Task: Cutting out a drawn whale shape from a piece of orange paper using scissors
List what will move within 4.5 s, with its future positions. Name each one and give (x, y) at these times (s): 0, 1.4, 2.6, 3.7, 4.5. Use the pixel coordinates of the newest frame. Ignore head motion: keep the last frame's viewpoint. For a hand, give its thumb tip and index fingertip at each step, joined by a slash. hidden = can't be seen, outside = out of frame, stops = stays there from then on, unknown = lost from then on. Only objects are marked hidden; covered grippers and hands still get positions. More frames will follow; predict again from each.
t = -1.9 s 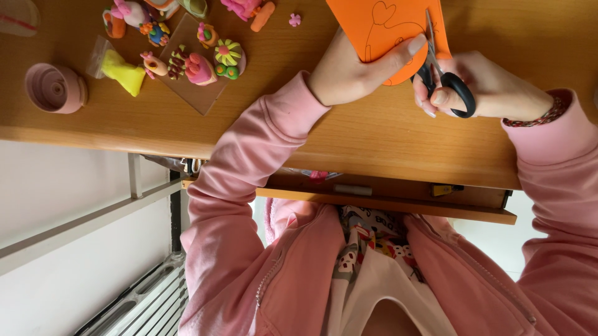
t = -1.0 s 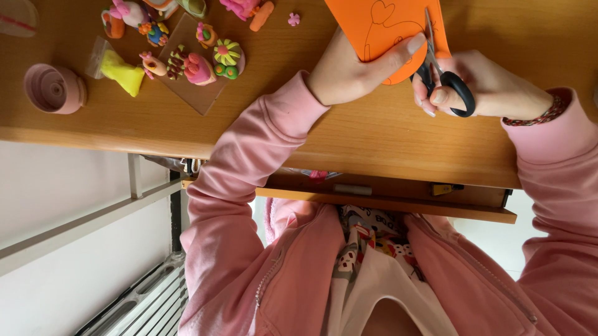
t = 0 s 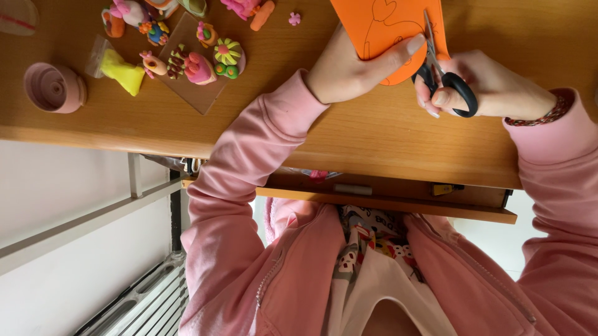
orange paper with whale drawing: (389, 26) (388, 25) (389, 24) (413, 17) (432, 13)
black-handled scissors: (435, 65) (434, 65) (435, 64) (446, 52) (467, 43)
left hand: (416, 39)/(415, 48) (415, 39)/(417, 47) (417, 37)/(417, 45) outside (428, 47)/(432, 21)
right hand: (429, 101)/(426, 104) (430, 100)/(427, 103) (429, 101)/(429, 105) (444, 80)/(429, 91) (482, 63)/(441, 89)

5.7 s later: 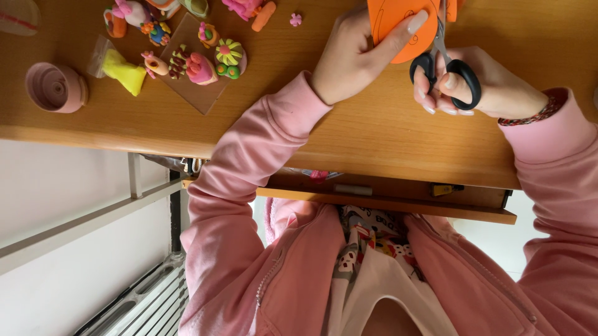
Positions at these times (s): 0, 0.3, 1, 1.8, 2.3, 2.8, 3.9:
left hand: (417, 23)/(386, 48) (418, 23)/(386, 49) (418, 24)/(392, 48) (417, 24)/(384, 47) (417, 24)/(388, 46) (416, 23)/(383, 47) (412, 20)/(375, 43)

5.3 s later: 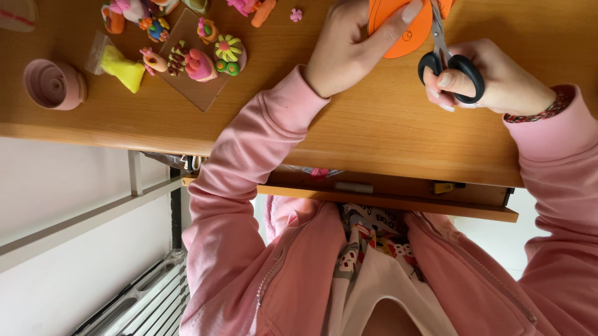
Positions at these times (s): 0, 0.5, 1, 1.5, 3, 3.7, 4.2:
orange paper with whale drawing: (398, 11) (397, 11) (407, 14) (404, 13) (406, 14) stops
left hand: (410, 11)/(371, 38) (411, 10)/(371, 37) (418, 21)/(381, 45) (414, 17)/(375, 40) (416, 16)/(381, 39) (418, 24)/(414, 42) (418, 21)/(419, 50)
right hand: (436, 78)/(441, 96) (433, 81)/(440, 94) (437, 81)/(439, 96) (437, 80)/(439, 93) (434, 80)/(436, 90) (432, 79)/(433, 94) (419, 84)/(434, 97)

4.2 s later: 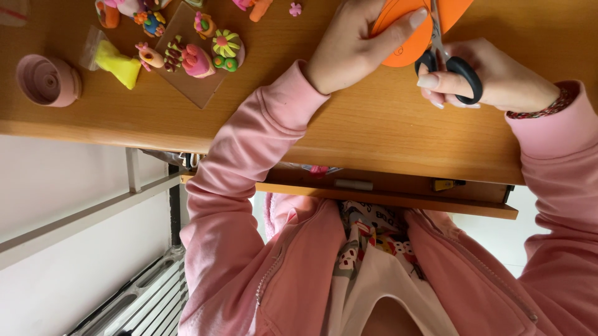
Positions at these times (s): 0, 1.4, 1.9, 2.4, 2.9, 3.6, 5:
orange paper with whale drawing: (412, 10) (417, 10) (415, 10) (421, 15) (419, 16) (418, 15) (423, 26)
left hand: (421, 15)/(421, 46) (422, 19)/(399, 44) (419, 13)/(400, 38) (421, 21)/(398, 44) (422, 22)/(413, 47) (421, 20)/(400, 46) (414, 10)/(389, 36)

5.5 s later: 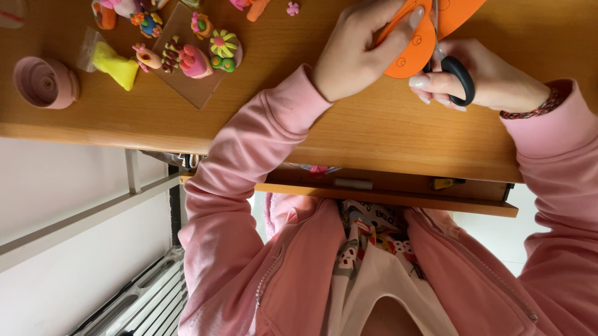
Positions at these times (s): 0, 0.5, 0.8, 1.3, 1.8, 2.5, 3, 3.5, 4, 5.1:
orange paper with whale drawing: (423, 26) (427, 30) (428, 31) (436, 31) (429, 32) (436, 32) (440, 32) (443, 31) (444, 31) (440, 34)
black-handled scissors: (440, 54) (448, 61) (452, 61) (463, 67) (458, 65) (467, 71) (471, 76) (472, 78) (473, 79) (470, 82)
left hand: (415, 14)/(395, 40) (418, 16)/(400, 45) (420, 18)/(398, 47) (425, 23)/(401, 48) (417, 13)/(403, 41) (420, 14)/(403, 42) (421, 19)/(418, 36) (423, 20)/(428, 31) (426, 21)/(424, 37) (422, 13)/(429, 27)
right hand: (412, 82)/(434, 100) (414, 79)/(430, 96) (416, 77)/(433, 96) (418, 82)/(431, 96) (419, 83)/(438, 100) (426, 82)/(439, 98) (421, 75)/(438, 91) (420, 81)/(433, 89) (419, 71)/(439, 94) (417, 74)/(439, 95)

